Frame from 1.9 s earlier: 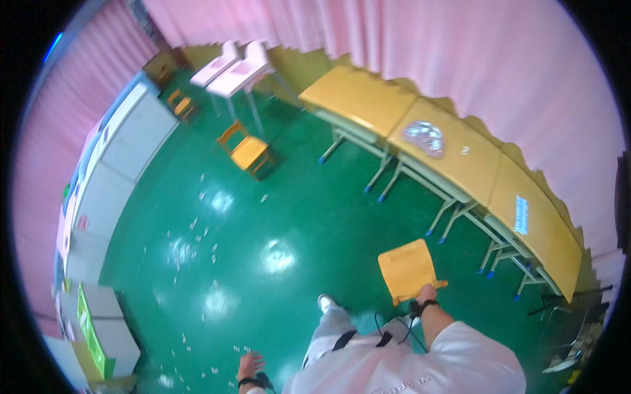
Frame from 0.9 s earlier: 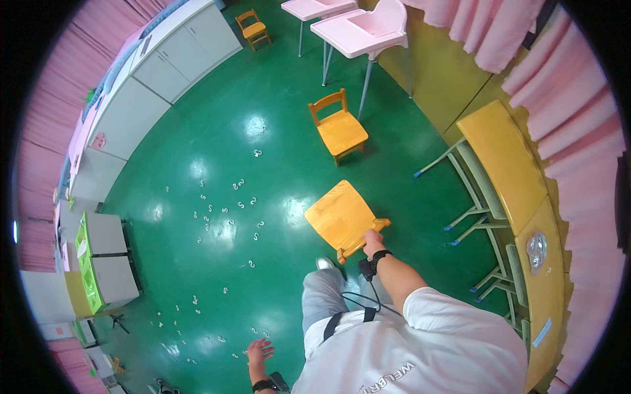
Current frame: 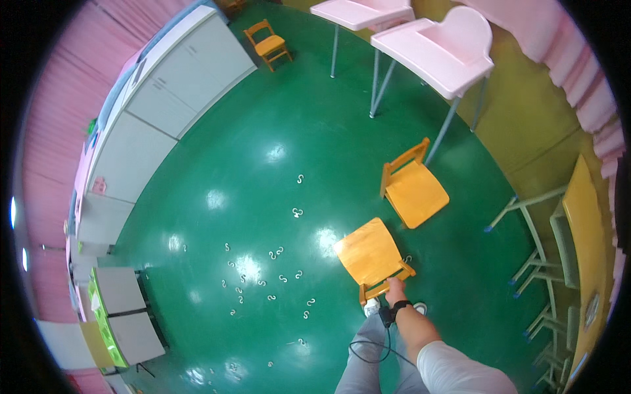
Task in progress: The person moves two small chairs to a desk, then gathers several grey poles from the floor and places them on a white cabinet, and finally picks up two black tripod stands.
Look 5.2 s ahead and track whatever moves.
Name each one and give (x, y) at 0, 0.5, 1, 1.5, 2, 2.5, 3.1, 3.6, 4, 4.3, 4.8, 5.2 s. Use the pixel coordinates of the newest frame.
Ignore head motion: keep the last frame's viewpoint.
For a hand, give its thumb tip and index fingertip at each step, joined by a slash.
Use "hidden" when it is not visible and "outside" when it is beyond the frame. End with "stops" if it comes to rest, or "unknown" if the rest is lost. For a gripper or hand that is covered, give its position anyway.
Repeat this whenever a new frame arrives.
small orange wooden chair: (373, 258) (377, 244) (364, 247) (364, 247) hidden hidden hidden hidden hidden hidden hidden hidden
right hand: (388, 287)/(388, 282) (414, 267)/(411, 266) (374, 292)/(373, 288) (335, 316)/(337, 310) (202, 359)/(207, 355) (167, 370)/(171, 368) (149, 379)/(151, 377) (138, 374)/(140, 373) (135, 384)/(137, 384) (133, 381)/(135, 381) (132, 388)/(134, 388) outside

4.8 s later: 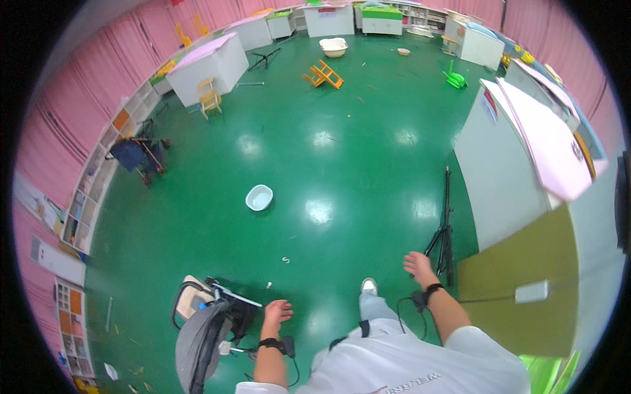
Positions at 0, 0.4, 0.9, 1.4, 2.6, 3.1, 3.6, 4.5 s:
left hand: (284, 302)/(286, 303) (259, 241)/(263, 243) (238, 128)/(240, 130) (213, 111)/(215, 112) (189, 97)/(190, 99) (190, 95)/(191, 96) (199, 98)/(200, 100) (184, 82)/(189, 88)
right hand: (413, 251)/(410, 252) (339, 157)/(340, 161) (300, 95)/(299, 98) (251, 80)/(250, 83) (220, 69)/(220, 71) (215, 74)/(217, 76) (216, 79)/(218, 82) (199, 76)/(200, 78)

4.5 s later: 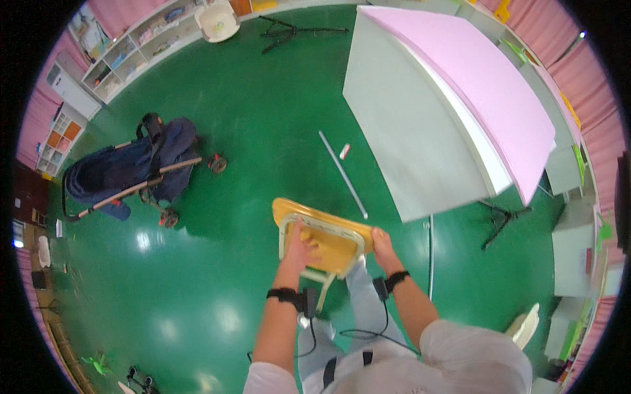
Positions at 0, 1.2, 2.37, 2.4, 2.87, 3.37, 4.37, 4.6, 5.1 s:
wooden school chair with metal frame: (323, 246) (296, 326) outside outside (159, 381) (123, 358) (87, 335) (79, 330) (71, 329)
left hand: (299, 217)/(305, 228) (279, 368)/(271, 365) outside outside outside (116, 378)/(118, 378) (77, 344)/(81, 346) (70, 338)/(74, 339) (66, 338)/(69, 339)
right hand: (375, 225)/(368, 227) (315, 374)/(323, 378) outside outside (119, 347)/(124, 348) (87, 302)/(90, 304) (73, 327)/(78, 325) (67, 324)/(71, 325) (60, 325)/(62, 326)

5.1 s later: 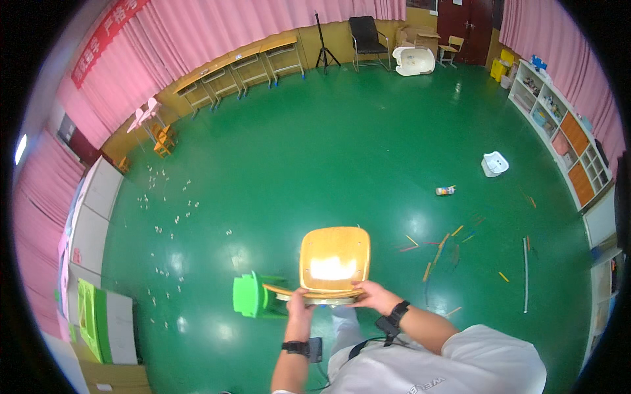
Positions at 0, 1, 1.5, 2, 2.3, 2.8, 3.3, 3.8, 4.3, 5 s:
wooden school chair with metal frame: (333, 266) (286, 114) (282, 84) (280, 67) (282, 60) (284, 58) stops
left hand: (305, 292)/(302, 289) (267, 122)/(267, 128) (267, 88)/(268, 93) (268, 70)/(268, 74) (273, 62)/(273, 66) (276, 64)/(276, 66) (279, 60)/(277, 62) (277, 52)/(278, 56) (278, 64)/(279, 67) (207, 77)/(207, 81)
right hand: (358, 288)/(350, 286) (298, 117)/(298, 121) (290, 86)/(291, 90) (287, 67)/(288, 71) (290, 60)/(290, 63) (291, 58)/(291, 59) (293, 59)/(294, 60) (295, 50)/(295, 54) (291, 57)/(292, 60) (212, 62)/(212, 66)

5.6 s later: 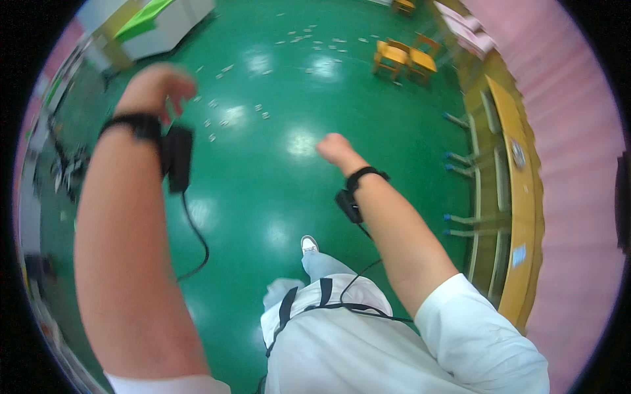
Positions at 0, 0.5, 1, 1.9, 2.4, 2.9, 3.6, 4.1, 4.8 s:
left hand: (189, 92)/(186, 92) (115, 64)/(116, 69) (128, 105)/(126, 110) (87, 113)/(88, 115) (78, 121)/(80, 124) (61, 128)/(62, 129) (59, 108)/(61, 109) (57, 118)/(58, 118) (57, 90)/(58, 91)
right hand: (320, 146)/(323, 147) (253, 113)/(258, 117) (216, 47)/(218, 49) (155, 28)/(156, 31) (121, 51)/(123, 53) (87, 70)/(89, 73) (82, 67)/(83, 68) (77, 68)/(77, 69) (73, 63)/(74, 64)

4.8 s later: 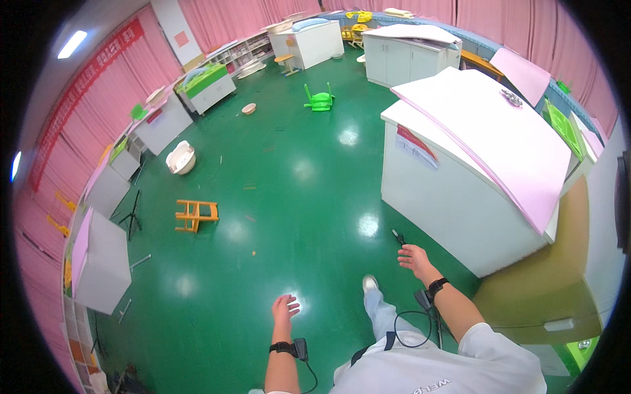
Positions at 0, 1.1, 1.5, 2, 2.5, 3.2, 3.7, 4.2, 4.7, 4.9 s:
left hand: (287, 297)/(289, 297) (242, 126)/(244, 128) (246, 109)/(247, 111) (249, 96)/(251, 98) (264, 63)/(265, 64) (267, 65)/(268, 66) (277, 55)/(278, 57) (285, 56)/(287, 57) (282, 61)/(283, 62) (285, 62)/(286, 63)
right hand: (407, 246)/(403, 247) (314, 97)/(314, 100) (309, 83)/(309, 86) (297, 65)/(297, 67) (309, 55)/(310, 57) (298, 41)/(299, 43) (294, 46)/(297, 47) (293, 52)/(295, 54) stops

